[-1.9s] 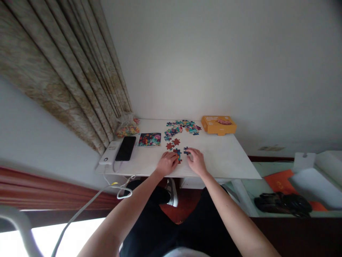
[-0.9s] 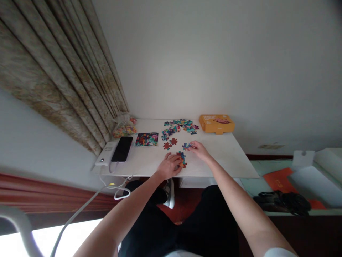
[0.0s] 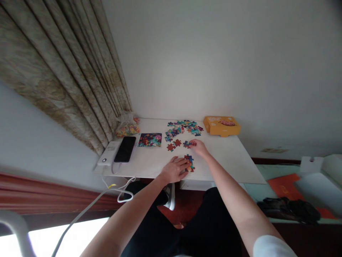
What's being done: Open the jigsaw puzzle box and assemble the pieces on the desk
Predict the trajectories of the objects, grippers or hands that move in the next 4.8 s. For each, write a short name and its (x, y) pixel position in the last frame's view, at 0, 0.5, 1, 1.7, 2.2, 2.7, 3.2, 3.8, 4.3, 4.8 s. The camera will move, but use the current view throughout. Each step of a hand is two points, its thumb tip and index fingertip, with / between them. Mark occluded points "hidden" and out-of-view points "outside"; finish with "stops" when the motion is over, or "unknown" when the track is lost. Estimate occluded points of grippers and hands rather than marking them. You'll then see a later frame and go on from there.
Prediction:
dark blue puzzle piece: (188, 144) (192, 143) (192, 143) (192, 143) (192, 143) (192, 143) (192, 143) (192, 143) (192, 143) (179, 149)
red-brown puzzle piece: (171, 147) (171, 147) (170, 149) (173, 146) (176, 155) (177, 159) (179, 160) hidden hidden hidden
left hand: (187, 173)/(191, 166) (186, 171)/(188, 167) (185, 170)/(188, 167) (179, 163)/(180, 163) (174, 155)/(173, 151) (174, 155)/(178, 155) (177, 159)/(179, 156) (184, 168)/(186, 164) stops
right hand: (189, 146)/(188, 144) (174, 149)/(173, 145) (170, 153)/(170, 147) (173, 147)/(172, 147) (175, 157)/(178, 154) (186, 165)/(184, 159) (185, 165)/(183, 158) (188, 159)/(187, 156) (191, 146)/(191, 140) (178, 151)/(176, 147)

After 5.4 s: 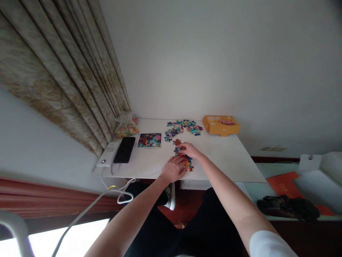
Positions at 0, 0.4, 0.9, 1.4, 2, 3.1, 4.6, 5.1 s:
red-brown puzzle piece: (177, 142) (177, 142) (177, 142) (178, 142) (178, 140) (182, 162) (181, 163) (183, 165)
left hand: (186, 169)/(188, 164) (186, 169)/(188, 164) (181, 157)/(184, 153) (179, 145)/(179, 140) (178, 143)/(179, 138) (181, 167)/(182, 164) (179, 169)/(180, 162) (181, 164)/(181, 159)
right hand: (179, 151)/(176, 148) (182, 148)/(181, 146) (195, 153)/(192, 152) (190, 155)/(190, 153) (187, 157)/(188, 152) (188, 160)/(187, 156) stops

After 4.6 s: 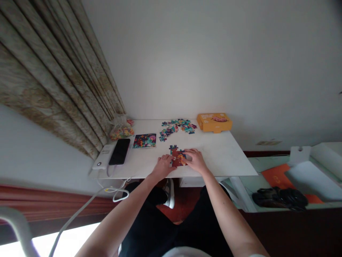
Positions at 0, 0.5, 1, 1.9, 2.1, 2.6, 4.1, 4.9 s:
left hand: (174, 168)/(175, 160) (175, 162)/(175, 158) (170, 165)/(172, 158) (175, 168)/(180, 163) (176, 169)/(180, 162) (177, 168)/(179, 161) (179, 170)/(182, 160) (172, 164)/(177, 160)
right hand: (182, 158)/(181, 154) (183, 158)/(181, 153) (182, 158)/(181, 154) (183, 158)/(181, 154) (183, 158)/(181, 154) (183, 158)/(182, 154) (183, 159)/(181, 155) (165, 144)/(168, 142)

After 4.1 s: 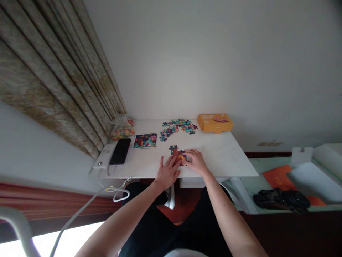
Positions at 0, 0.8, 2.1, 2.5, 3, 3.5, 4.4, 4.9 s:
teal leaf-pattern puzzle piece: (164, 138) (164, 138) (180, 156) (177, 163) (176, 163) stops
joined orange and blue puzzle pieces: (182, 158) hidden (180, 151) stops
left hand: (180, 170)/(182, 161) (172, 164)/(178, 160) (168, 156)/(174, 150) (171, 157)/(176, 155) (173, 158)/(176, 156) (173, 158)/(176, 155) (173, 157)/(174, 149) (170, 147)/(172, 143)
right hand: (183, 160)/(182, 155) (166, 144)/(169, 142) (183, 155)/(183, 152) (179, 162)/(178, 159) (179, 163)/(176, 161) (179, 162)/(176, 160) (181, 139)/(181, 137) (187, 134)/(188, 133)

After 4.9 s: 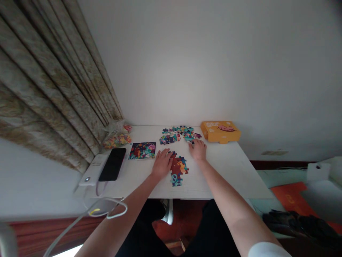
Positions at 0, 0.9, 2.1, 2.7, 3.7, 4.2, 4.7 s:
left hand: (171, 158)/(173, 153) (187, 143)/(189, 138) (183, 150)/(185, 150) (175, 167)/(175, 158) stops
right hand: (190, 144)/(191, 142) (194, 143)/(194, 138) (186, 145)/(186, 142) (184, 149)/(183, 144) (163, 142)/(162, 138) (175, 132)/(176, 131) (174, 133)/(175, 128)

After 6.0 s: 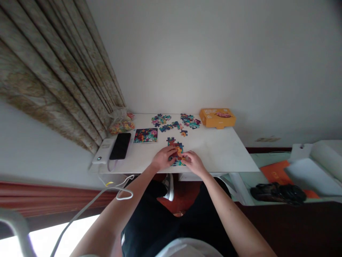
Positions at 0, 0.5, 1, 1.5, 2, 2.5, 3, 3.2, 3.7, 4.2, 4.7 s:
left hand: (174, 157)/(178, 151) (174, 156)/(178, 152) (175, 160)/(181, 156) (177, 166)/(183, 164) (175, 157)/(180, 154) (175, 150)/(177, 146) (169, 149)/(174, 145) (169, 149)/(174, 145) (170, 149)/(175, 146) (174, 150)/(177, 147) (167, 126)/(166, 123)
right hand: (181, 160)/(180, 156) (180, 161)/(179, 156) (180, 162)/(178, 157) (187, 140)/(187, 137) (185, 137)/(185, 131) (186, 135)/(188, 129) (189, 132)/(190, 130) (189, 132)/(190, 130) (191, 131)/(189, 130) (188, 134)/(186, 132) (185, 135)/(186, 132)

